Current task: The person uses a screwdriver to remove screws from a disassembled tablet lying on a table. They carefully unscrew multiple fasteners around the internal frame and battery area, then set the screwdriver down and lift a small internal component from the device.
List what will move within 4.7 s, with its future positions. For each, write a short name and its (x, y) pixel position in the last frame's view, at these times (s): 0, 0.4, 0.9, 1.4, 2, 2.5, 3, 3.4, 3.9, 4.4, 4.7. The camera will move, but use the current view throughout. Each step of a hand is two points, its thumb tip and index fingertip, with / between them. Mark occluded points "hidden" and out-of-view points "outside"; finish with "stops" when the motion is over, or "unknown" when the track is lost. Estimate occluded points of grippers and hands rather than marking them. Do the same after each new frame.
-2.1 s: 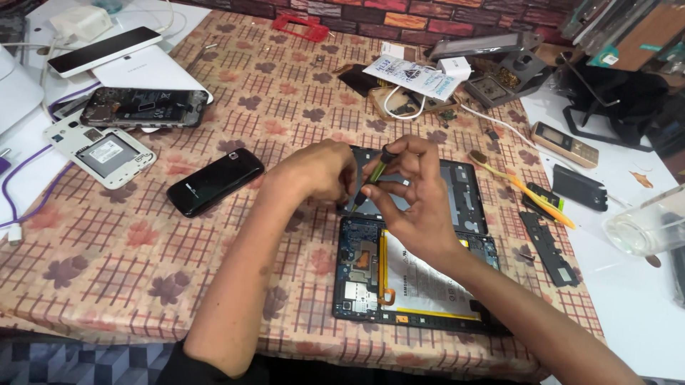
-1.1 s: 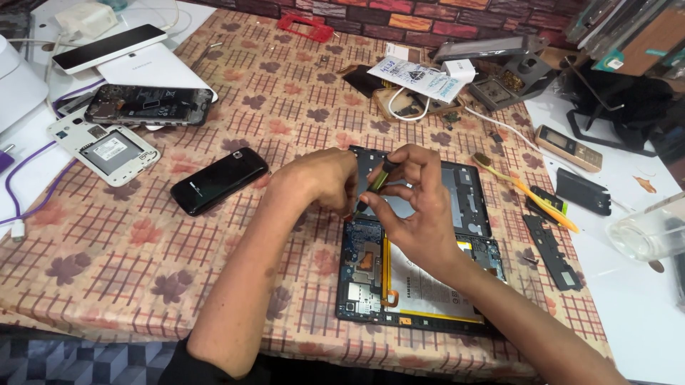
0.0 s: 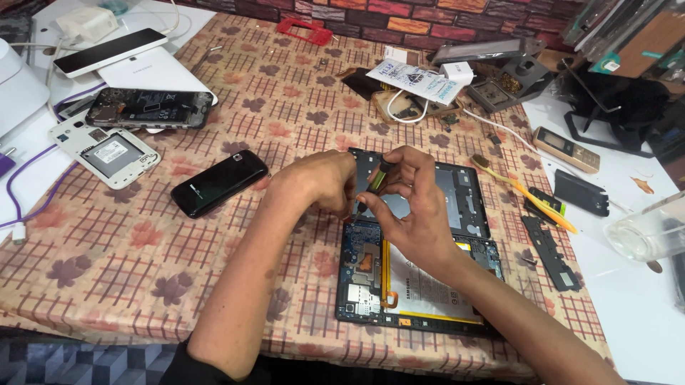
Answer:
black and green precision screwdriver: (372, 187) (373, 189) (372, 186) (371, 182) (370, 187) (390, 176) (371, 212) (374, 214) (373, 216) (370, 221) (371, 222)
left hand: (341, 217)/(341, 204) (340, 217)/(341, 197) (335, 214)/(343, 205) (335, 215)/(345, 214) (337, 220)/(342, 210) (345, 226)/(348, 216) (370, 192)/(370, 179) (356, 209)/(356, 199) (349, 238)/(351, 215) (348, 242)/(351, 225) (348, 243)/(352, 226)
right hand: (363, 196)/(392, 156) (368, 198)/(383, 160) (374, 194)/(387, 151) (372, 205)/(388, 153) (363, 197)/(390, 152) (388, 188)/(417, 145) (368, 228)/(392, 177) (371, 230)/(393, 180) (365, 232)/(393, 182) (357, 237)/(392, 190) (356, 238)/(392, 193)

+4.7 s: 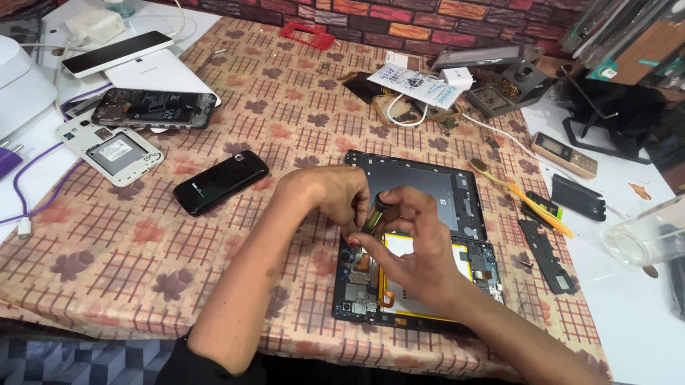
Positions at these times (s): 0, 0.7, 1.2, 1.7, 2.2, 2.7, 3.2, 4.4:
left hand: (349, 243)/(353, 227) (347, 244)/(354, 228) (347, 244)/(356, 230) (345, 243)/(352, 228) (346, 244)/(352, 232) (345, 255)/(356, 220) (343, 261)/(351, 239) (354, 232)/(362, 229)
right hand: (357, 238)/(392, 194) (361, 234)/(397, 193) (361, 233)/(399, 191) (359, 247)/(376, 210) (374, 237)/(388, 205) (373, 234)/(388, 197) (379, 228)/(401, 190) (372, 245)/(387, 204)

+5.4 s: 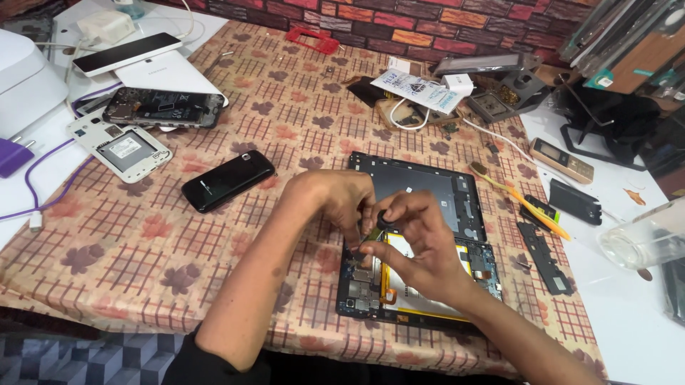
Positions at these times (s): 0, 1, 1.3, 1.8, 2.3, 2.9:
black and green precision screwdriver: (372, 235) (367, 231) (371, 233) (379, 220) (434, 168) (388, 259)
left hand: (349, 248)/(357, 231) (349, 243)/(352, 222) (348, 237)/(359, 227) (350, 236)/(356, 224) (379, 221)/(397, 205) (390, 195)/(401, 178)
right hand: (371, 249)/(391, 215) (366, 262)/(378, 210) (366, 249)/(383, 206) (383, 231)/(401, 191) (433, 176)/(467, 141) (391, 274)/(404, 228)

